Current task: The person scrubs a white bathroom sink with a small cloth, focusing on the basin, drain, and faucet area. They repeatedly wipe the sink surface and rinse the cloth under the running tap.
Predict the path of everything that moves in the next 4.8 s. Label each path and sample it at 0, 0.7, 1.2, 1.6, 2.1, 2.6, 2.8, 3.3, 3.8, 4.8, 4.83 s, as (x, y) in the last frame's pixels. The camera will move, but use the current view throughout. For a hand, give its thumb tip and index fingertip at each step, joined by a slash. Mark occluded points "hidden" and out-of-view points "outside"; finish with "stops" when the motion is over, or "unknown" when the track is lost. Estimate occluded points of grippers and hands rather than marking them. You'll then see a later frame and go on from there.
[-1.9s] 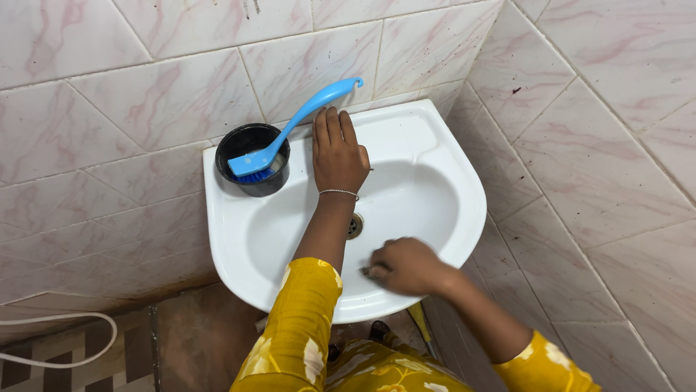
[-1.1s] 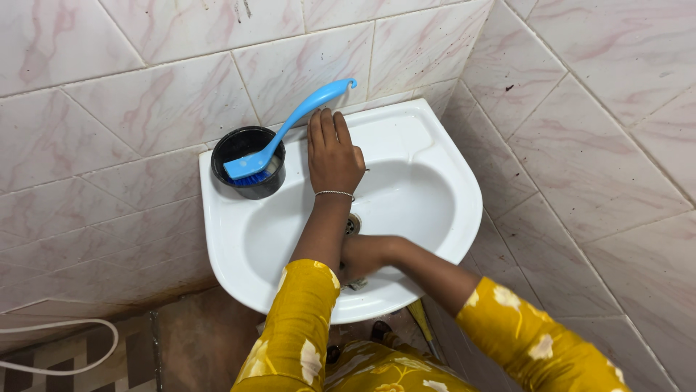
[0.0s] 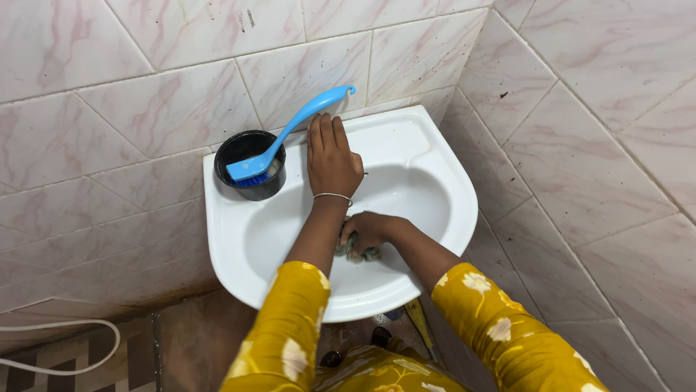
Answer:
small grey-green cloth: (357, 247) (363, 236) (343, 249) (358, 222) (352, 232) (362, 225) (365, 264) (353, 277) stops
left hand: (346, 154)/(335, 118) (299, 225)/(302, 209) (302, 232)/(305, 207) (304, 230)/(306, 219) stops
right hand: (360, 254)/(346, 243) (362, 246)/(344, 231) (349, 263)/(329, 249) (363, 239)/(352, 227) (357, 248)/(341, 237) (366, 241)/(356, 231) (350, 271)/(355, 264) (349, 285)/(337, 280) (350, 288)/(345, 285) (346, 300)/(346, 297) (345, 304)/(345, 299)

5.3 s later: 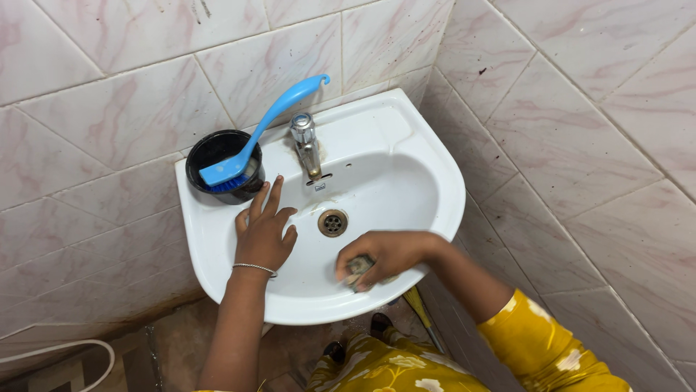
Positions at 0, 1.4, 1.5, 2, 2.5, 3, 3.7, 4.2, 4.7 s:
small grey-green cloth: (359, 269) (402, 202) (406, 198) (336, 283) (351, 273) (361, 265) (368, 269) (381, 257) (392, 249)
right hand: (357, 294)/(341, 283) (376, 197)/(386, 212) (382, 188)/(394, 210) (331, 296)/(331, 282) (342, 284)/(341, 279) (350, 275)/(354, 271) (353, 283)/(354, 278) (369, 270)/(368, 266) (376, 261)/(378, 255)

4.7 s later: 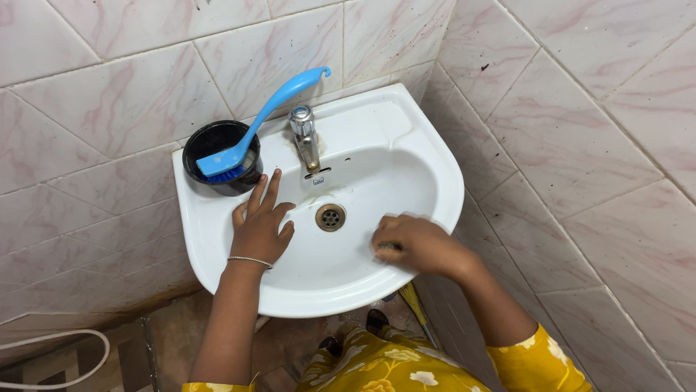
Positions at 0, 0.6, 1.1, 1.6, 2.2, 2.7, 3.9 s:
small grey-green cloth: (390, 247) (395, 240) (383, 251) (369, 264) (380, 262) (398, 246) (435, 175)
left hand: (290, 227)/(293, 214) (291, 227)/(293, 214) (291, 228)/(293, 214) (291, 227)/(293, 214) (290, 228)/(293, 213) (290, 228)/(293, 214) (333, 125)/(337, 104)
right hand: (374, 258)/(376, 253) (378, 247)/(379, 243) (371, 260)/(372, 260) (359, 271)/(359, 269) (367, 273)/(366, 269) (385, 263)/(381, 258) (424, 191)/(420, 180)

